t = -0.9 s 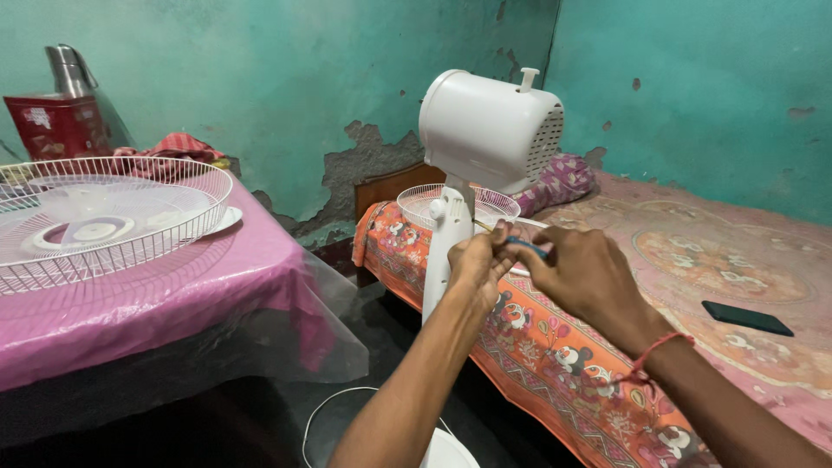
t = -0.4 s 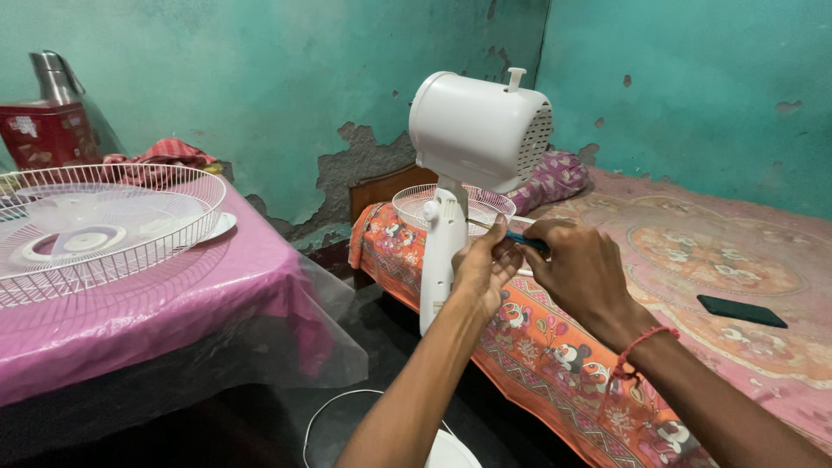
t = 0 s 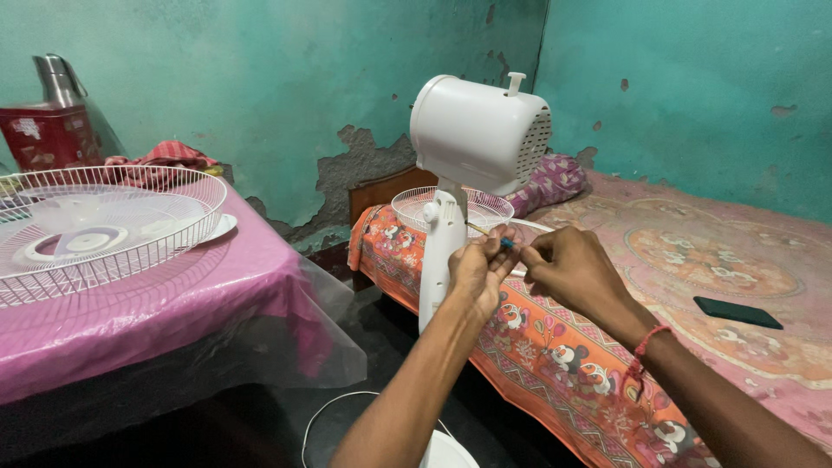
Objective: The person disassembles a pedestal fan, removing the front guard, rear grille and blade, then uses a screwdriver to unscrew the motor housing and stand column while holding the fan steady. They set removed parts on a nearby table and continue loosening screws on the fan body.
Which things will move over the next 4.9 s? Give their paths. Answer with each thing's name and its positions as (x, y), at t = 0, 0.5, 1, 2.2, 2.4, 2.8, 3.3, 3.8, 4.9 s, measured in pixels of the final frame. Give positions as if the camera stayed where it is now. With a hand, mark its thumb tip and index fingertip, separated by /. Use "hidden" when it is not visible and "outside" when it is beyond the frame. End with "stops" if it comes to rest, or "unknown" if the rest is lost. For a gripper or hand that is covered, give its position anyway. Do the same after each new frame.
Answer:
blue-handled screwdriver: (504, 242) (509, 238) (508, 232) (521, 243) (507, 246) (492, 254) (479, 255) (485, 253) (474, 236)
left hand: (494, 233)/(500, 230) (498, 227)/(503, 231) (498, 219)/(507, 224) (455, 249)/(436, 240) (473, 253)/(437, 228) (461, 254)/(453, 236) (455, 252)/(449, 238) (457, 251)/(447, 238) (458, 210)/(467, 224)
right hand: (519, 250)/(527, 266) (524, 250)/(533, 252) (519, 245)/(522, 226) (531, 254)/(536, 239) (517, 256)/(518, 243) (494, 266)/(500, 253) (477, 265)/(486, 259) (486, 264)/(488, 255) (501, 253)/(486, 235)

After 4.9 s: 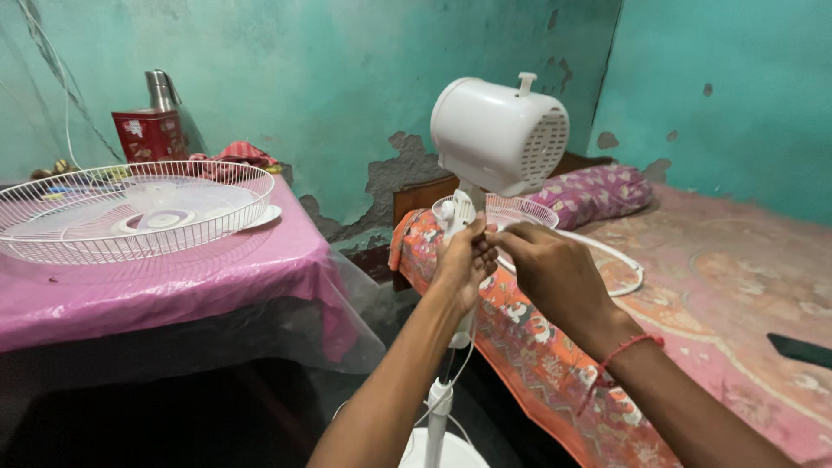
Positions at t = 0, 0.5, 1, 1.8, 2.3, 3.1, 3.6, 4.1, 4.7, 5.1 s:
blue-handled screwdriver: (491, 239) (498, 239) (489, 234) (493, 226) (499, 231) (499, 236) (489, 237) (526, 249) (533, 307) (518, 304)
left hand: (481, 214)/(491, 228) (479, 216)/(494, 227) (478, 219)/(488, 222) (478, 211)/(484, 224) (479, 213)/(493, 218) (477, 214)/(485, 224) (482, 213)/(490, 227) (444, 247)/(425, 233) (466, 262)/(454, 226) (464, 254)/(446, 233)
right hand: (511, 256)/(496, 238) (503, 254)/(513, 246) (512, 260)/(497, 235) (509, 250)/(509, 245) (506, 251)/(524, 233) (499, 251)/(517, 234) (508, 259)/(499, 245) (532, 261)/(537, 245) (537, 310)/(541, 304) (523, 309)/(526, 298)

